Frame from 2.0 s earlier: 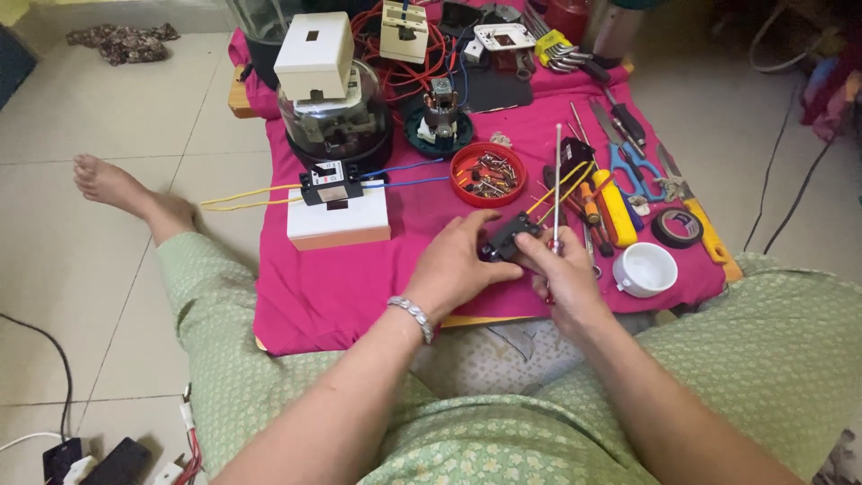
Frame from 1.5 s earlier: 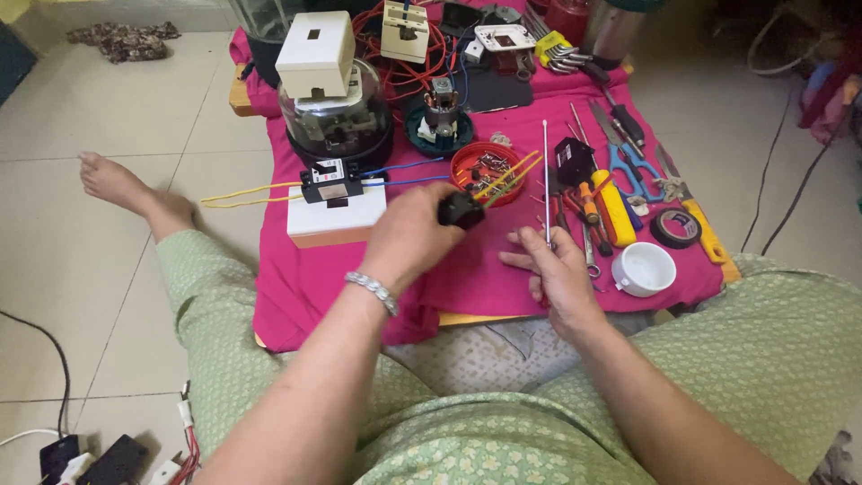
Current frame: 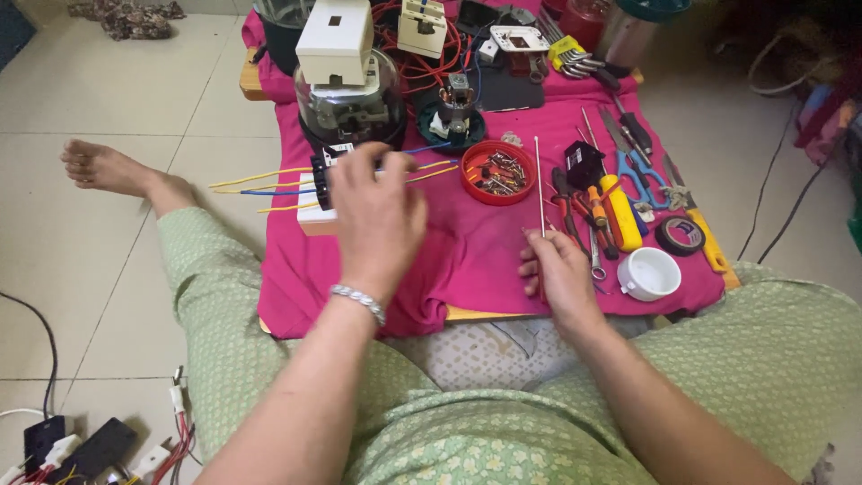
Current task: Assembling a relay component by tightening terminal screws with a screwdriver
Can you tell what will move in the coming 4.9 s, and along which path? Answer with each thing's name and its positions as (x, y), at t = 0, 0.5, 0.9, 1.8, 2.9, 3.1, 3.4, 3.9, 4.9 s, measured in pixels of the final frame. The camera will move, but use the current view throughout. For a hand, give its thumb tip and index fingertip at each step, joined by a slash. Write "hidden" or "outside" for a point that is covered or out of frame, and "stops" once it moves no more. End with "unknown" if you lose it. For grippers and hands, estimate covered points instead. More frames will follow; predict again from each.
long red-handled screwdriver: (541, 218) (542, 200) (554, 175) (554, 175) (573, 238) (541, 283) stops
small black relay block: (582, 164) (582, 164) (582, 164) (586, 167) (488, 211) stops
left hand: (413, 200)/(412, 175) (493, 242)/(494, 215) (501, 233)/(495, 213) (521, 224)/(514, 176) (484, 231)/(480, 193) (476, 232)/(471, 197) stops
right hand: (532, 234)/(526, 240) (536, 219)/(554, 200) (599, 163)/(628, 154) (579, 201)/(594, 165) (580, 292)/(583, 273) (556, 328)/(544, 309) (546, 316)/(530, 304) (558, 314)/(539, 308) (546, 313)/(536, 282)

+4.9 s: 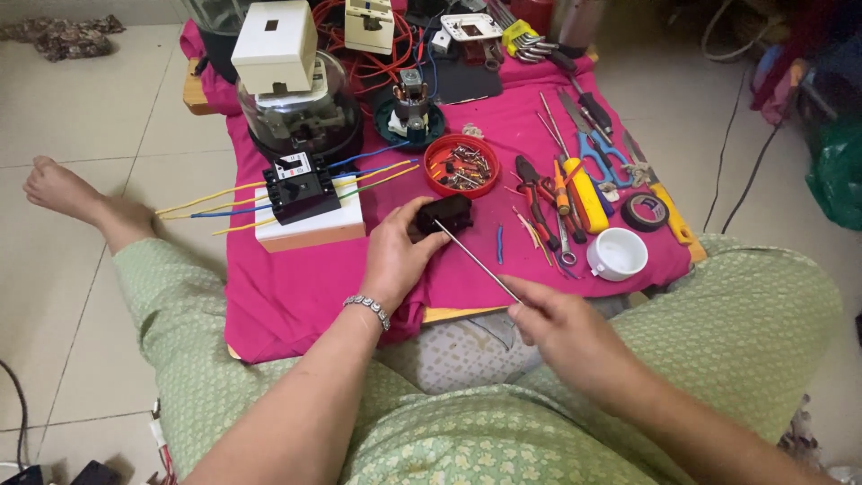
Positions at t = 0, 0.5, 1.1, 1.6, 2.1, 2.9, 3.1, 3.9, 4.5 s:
left hand: (443, 241)/(431, 203) (443, 242)/(431, 203) (444, 238)/(419, 191) (436, 234)/(421, 188) (436, 233)/(420, 187) (445, 242)/(428, 211) (445, 245)/(430, 212) (436, 242)/(430, 199) (438, 246)/(435, 204)
right hand: (514, 311)/(504, 280) (530, 321)/(522, 287) (535, 307)/(520, 297) (531, 317)/(527, 286) (536, 299)/(524, 285) (530, 321)/(525, 289) (528, 314)/(525, 283) (536, 318)/(532, 295) (532, 321)/(529, 303)

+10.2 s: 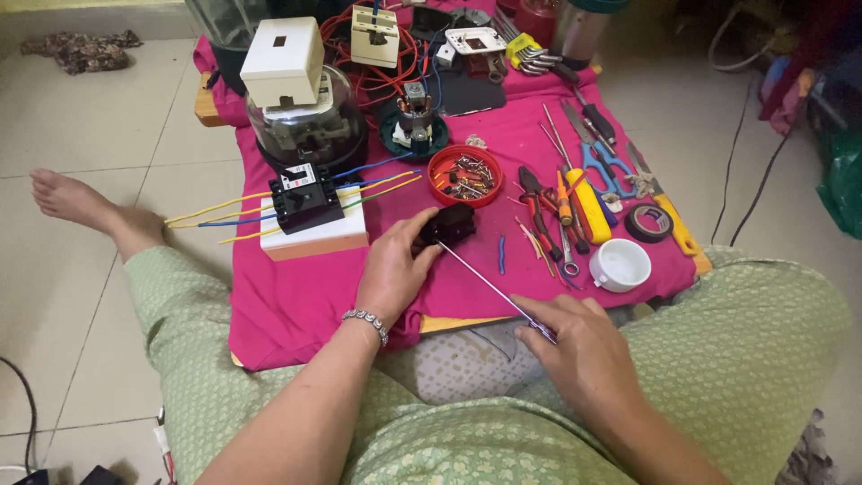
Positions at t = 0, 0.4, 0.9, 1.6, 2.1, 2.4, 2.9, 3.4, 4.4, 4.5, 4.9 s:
long red-handled screwdriver: (500, 294) (527, 285) (541, 240) (523, 219) (484, 212) (506, 200) (497, 213) stops
small black relay block: (448, 225) (443, 225) (478, 236) (477, 230) (480, 230) (474, 234) stops
short blue wire: (501, 255) (501, 255) (501, 255) (507, 234) (461, 222) (421, 222) (413, 237) (422, 227) stops
left hand: (436, 251)/(434, 211) (440, 248)/(434, 208) (469, 258)/(460, 225) (482, 242)/(463, 218) (465, 232)/(463, 226) (419, 231)/(421, 226) (411, 246)/(418, 236) (418, 235)/(425, 227) stops
right hand: (523, 336)/(517, 301) (540, 328)/(535, 301) (536, 270)/(533, 278) (506, 253)/(507, 257) (476, 252)/(479, 248) (492, 244)/(504, 210) (479, 257)/(486, 224) stops

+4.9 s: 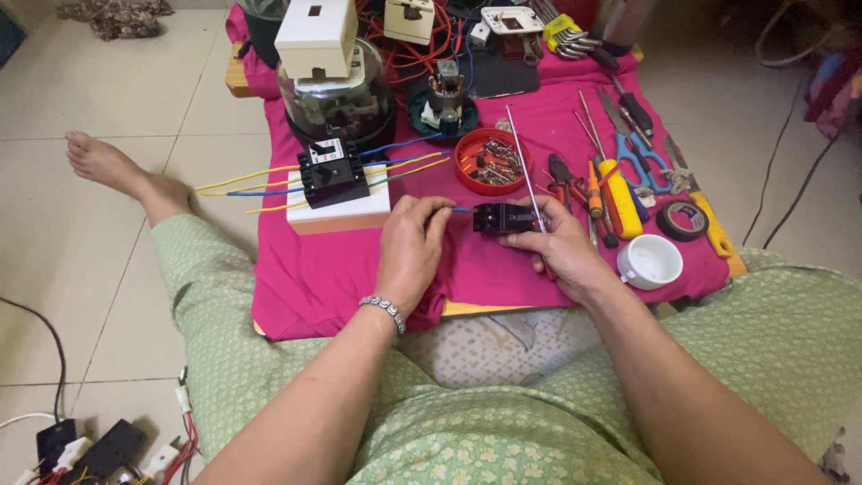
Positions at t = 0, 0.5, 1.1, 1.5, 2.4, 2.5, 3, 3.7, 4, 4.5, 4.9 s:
long red-handled screwdriver: (532, 193) (528, 193) (527, 187) (529, 193) (526, 190) (526, 189) (523, 182) (558, 273) (547, 276) (546, 275) (561, 293)
left hand: (445, 214)/(453, 208) (456, 219)/(459, 214) (463, 224)/(462, 220) (465, 225)/(464, 221) (469, 223)/(473, 206) (470, 225)/(473, 208) (466, 218)/(470, 206) stops
right hand: (510, 244)/(519, 207) (508, 245)/(515, 207) (517, 241)/(514, 197) (513, 239)/(520, 205) (513, 231)/(519, 205) (514, 232)/(517, 205) (516, 226)/(517, 198) (570, 320)/(568, 281) (563, 322)/(560, 288) (563, 313)/(560, 283) (582, 295)/(557, 280)

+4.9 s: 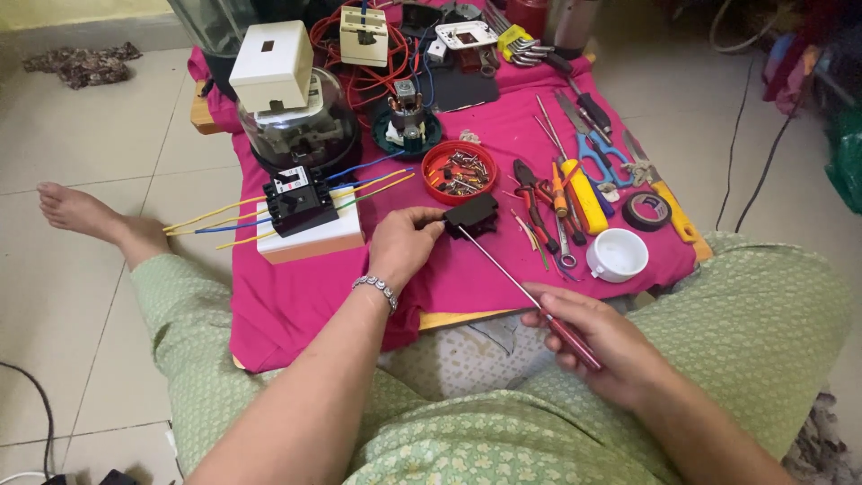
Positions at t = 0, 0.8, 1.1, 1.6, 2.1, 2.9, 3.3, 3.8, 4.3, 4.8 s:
long red-handled screwdriver: (529, 298) (517, 293) (521, 299) (519, 291) (517, 290) (518, 291) (518, 295) (515, 285) (515, 292) (510, 294)
right hand: (548, 298)/(526, 285) (527, 328)/(521, 293) (534, 313)/(520, 290) (528, 324)/(527, 300) (536, 313)/(526, 297) (525, 319)/(522, 289) (540, 302)/(534, 322) (525, 320)/(524, 290) (522, 321)/(521, 290) (519, 313)/(504, 295)

